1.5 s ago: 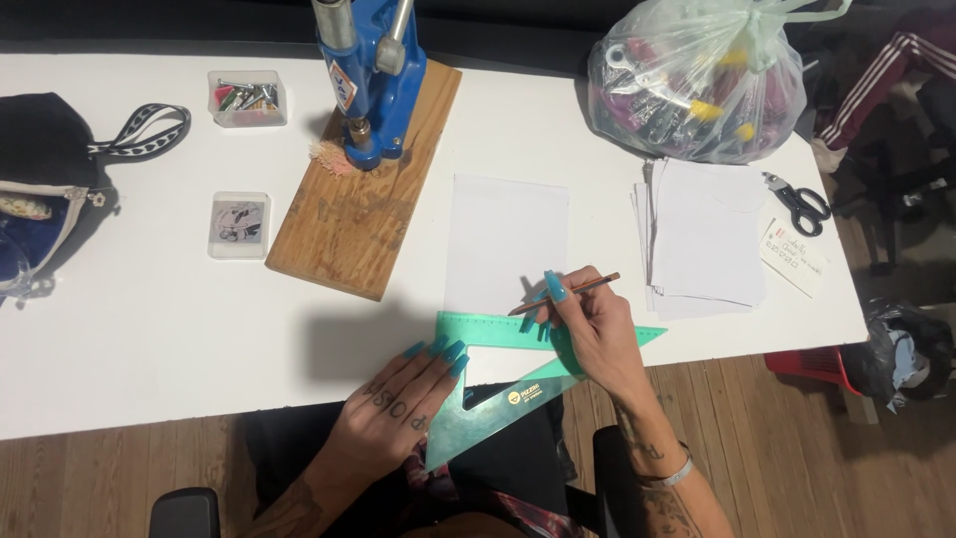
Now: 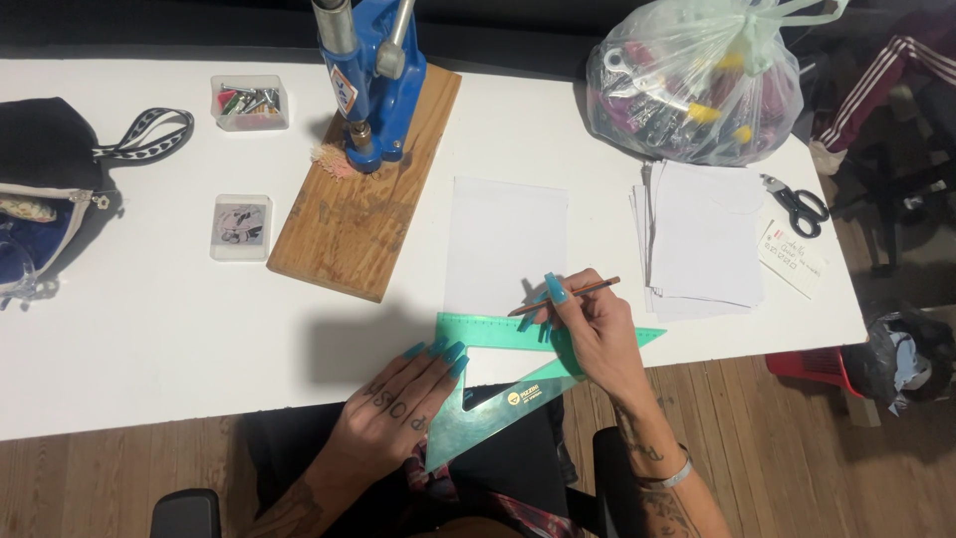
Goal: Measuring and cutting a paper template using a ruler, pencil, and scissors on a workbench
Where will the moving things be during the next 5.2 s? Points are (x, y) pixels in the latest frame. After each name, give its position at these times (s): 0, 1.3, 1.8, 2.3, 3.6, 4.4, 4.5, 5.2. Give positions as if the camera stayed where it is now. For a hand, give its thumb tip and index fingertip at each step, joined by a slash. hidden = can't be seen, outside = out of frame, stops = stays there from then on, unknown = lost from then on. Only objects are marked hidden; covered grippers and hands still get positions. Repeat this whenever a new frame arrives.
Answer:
brown pencil: (566, 296) (583, 288) (582, 289) (582, 291) (596, 280) (590, 285) (591, 284) (587, 275)
left hand: (443, 390)/(455, 375) (448, 389)/(454, 379) (443, 397)/(456, 379) (441, 397)/(456, 381) (438, 395)/(454, 383) (438, 398)/(453, 383) (423, 403)/(452, 383) (431, 416)/(448, 389)
right hand: (556, 288)/(548, 302) (581, 276)/(576, 292) (579, 277)/(573, 292) (580, 278)/(575, 293) (601, 267)/(590, 283) (591, 273)/(586, 288) (590, 272)/(583, 288) (580, 268)/(571, 275)

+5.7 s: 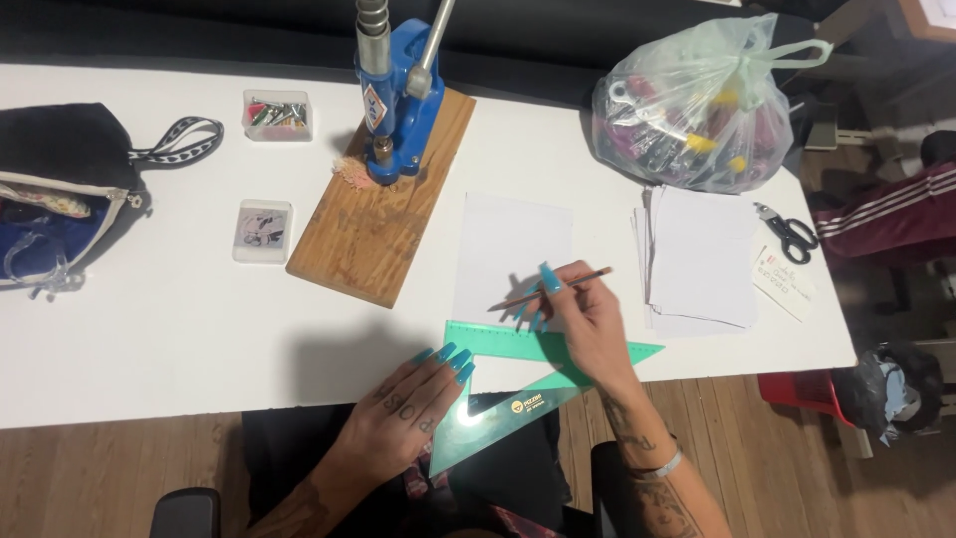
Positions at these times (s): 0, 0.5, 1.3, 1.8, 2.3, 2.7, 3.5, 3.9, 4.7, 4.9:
brown pencil: (553, 288) (602, 298) (583, 299) (585, 299) (584, 300) (554, 297) (542, 295) (543, 295) (585, 286) (589, 283)
left hand: (435, 399)/(459, 384) (454, 392)/(459, 373) (458, 386)/(461, 370) (457, 386)/(461, 371) (449, 393)/(461, 372) stops
right hand: (551, 279)/(542, 291) (606, 286)/(598, 300) (580, 288)/(574, 302) (586, 287)/(581, 300) (585, 289)/(579, 301) (552, 290)/(538, 295) (534, 285)/(527, 302) (534, 285)/(527, 302) (597, 274)/(595, 280) (601, 269)/(590, 281)

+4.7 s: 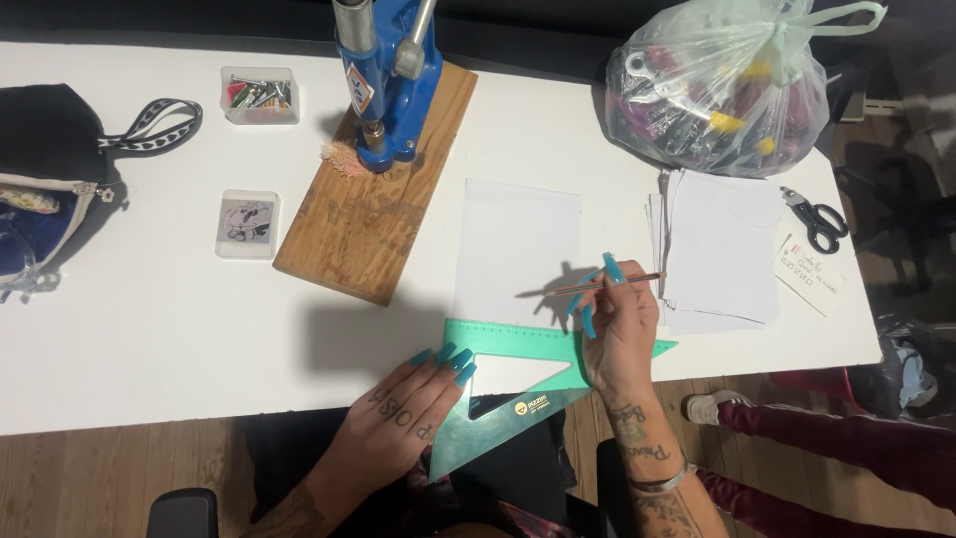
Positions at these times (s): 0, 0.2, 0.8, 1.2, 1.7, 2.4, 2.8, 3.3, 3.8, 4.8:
brown pencil: (596, 285) (600, 283) (618, 304) (607, 306) (605, 307) (602, 308) (601, 309) (603, 311) (615, 309) (606, 313)
right hand: (609, 273)/(606, 280) (613, 268)/(602, 281) (617, 294)/(608, 305) (601, 294)/(595, 311) (597, 294)/(589, 313) (593, 294)/(588, 314) (592, 294)/(589, 316) (593, 298)/(589, 316) (612, 293)/(605, 310) (597, 300)/(590, 319)

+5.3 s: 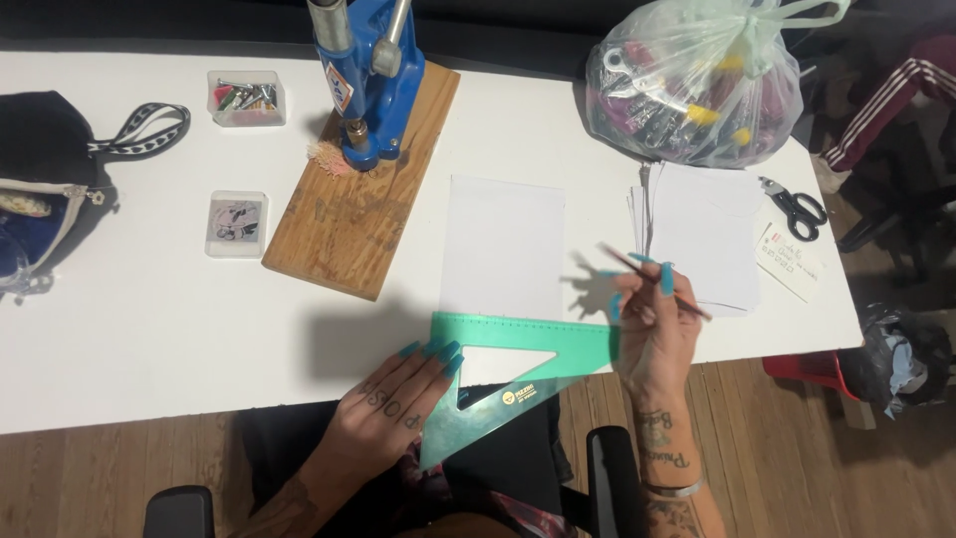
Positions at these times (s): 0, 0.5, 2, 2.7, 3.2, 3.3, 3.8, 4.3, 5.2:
green triangular set square: (503, 371) (495, 468) (573, 386) (531, 336) (495, 323) (493, 318) (498, 316) (505, 318) (506, 319)
brown pencil: (654, 281) (754, 429) (722, 332) (655, 277) (662, 240) (587, 284) (545, 287) (557, 288) (555, 291)
single white paper sheet: (503, 265) (503, 265) (503, 265) (447, 288) (410, 291) (411, 290) (396, 294) stops
blue hand press on wooden base: (366, 146) (366, 146) (376, 142) (352, 128) stops
small clear plastic box with dark pieces: (236, 224) (236, 224) (238, 221) (171, 173) stops
left hand: (440, 393)/(446, 378) (399, 503)/(427, 471) (404, 280)/(346, 191) (379, 342)/(398, 289) (381, 351)/(385, 291) (398, 340)/(386, 275) (377, 352)/(369, 287) (388, 352)/(381, 293) (394, 352)/(384, 292)
right hand: (660, 282)/(649, 269) outside/(702, 432) (699, 342)/(684, 330) (639, 287)/(623, 279) (683, 327)/(612, 252) (535, 348)/(531, 261) (502, 353)/(504, 285) (519, 350)/(520, 296) (516, 353)/(519, 299)

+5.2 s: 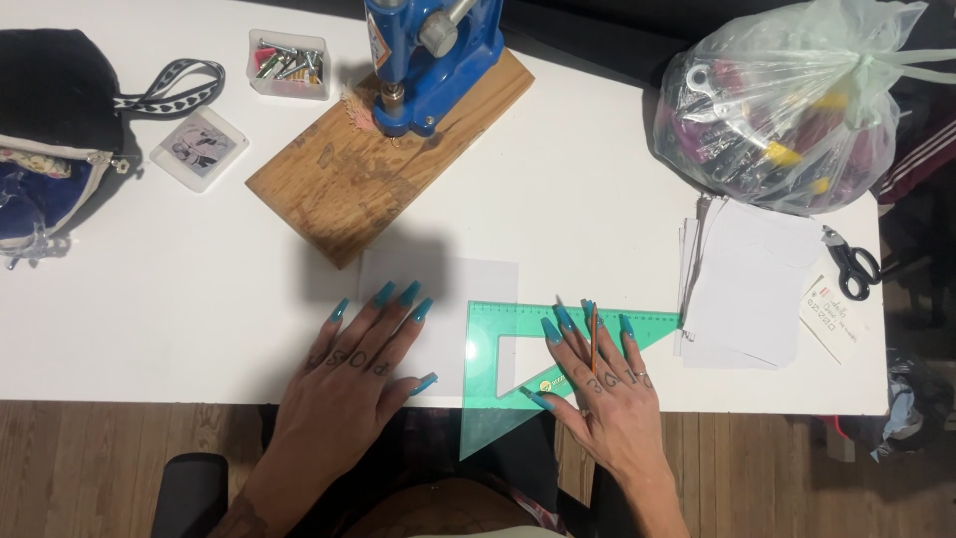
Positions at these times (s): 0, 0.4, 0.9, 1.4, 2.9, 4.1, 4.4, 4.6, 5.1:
green triangular set square: (536, 359) (529, 358) (530, 360) (530, 360) (528, 363) (521, 364) (521, 361) stops
brown pencil: (593, 339) (583, 338) (584, 339) (586, 340) (583, 342) (645, 291) (515, 256) (522, 274) (513, 273)
left hand: (418, 381)/(415, 317) (417, 380)/(416, 318) (416, 381)/(416, 319) (418, 381)/(414, 318) (473, 428)/(476, 368) (474, 417)/(469, 368) (472, 420)/(468, 365) (470, 417)/(466, 365) (470, 417)/(467, 358)
right hand: (542, 395)/(554, 341) (534, 394)/(546, 342) (535, 399)/(549, 342) (534, 397)/(548, 345) (531, 399)/(545, 345) (728, 278)/(674, 295) (522, 250)/(496, 252) (497, 270)/(495, 287) (488, 268)/(488, 295)

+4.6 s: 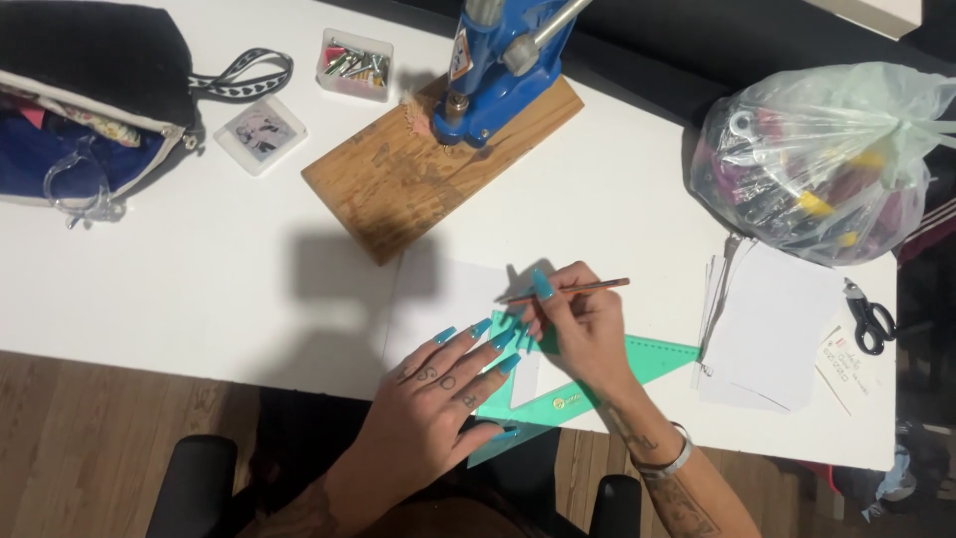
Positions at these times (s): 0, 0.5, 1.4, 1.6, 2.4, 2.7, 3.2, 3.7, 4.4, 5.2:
green triangular set square: (554, 374) (551, 370) (551, 371) (550, 371) (550, 373) (550, 372) (554, 376) (550, 428) (551, 441) (552, 442)
brown pencil: (566, 291) (557, 290) (555, 292) (555, 292) (556, 291) (558, 291) (601, 376) (585, 435) (591, 447) (592, 445)
left hand: (501, 426)/(503, 374) (499, 426)/(504, 367) (498, 423)/(501, 370) (497, 422)/(501, 370) (497, 424)/(503, 370) (496, 425)/(502, 374) (495, 420)/(507, 377) (454, 382)/(471, 335) stops
right hand: (543, 284)/(537, 301) (534, 282)/(529, 308) (531, 284)/(518, 314) (530, 285)/(518, 313) (530, 285)/(521, 315) (531, 284)/(523, 310) (556, 396)/(577, 342) (540, 448)/(566, 387) (546, 462)/(565, 405) (544, 465)/(567, 407)

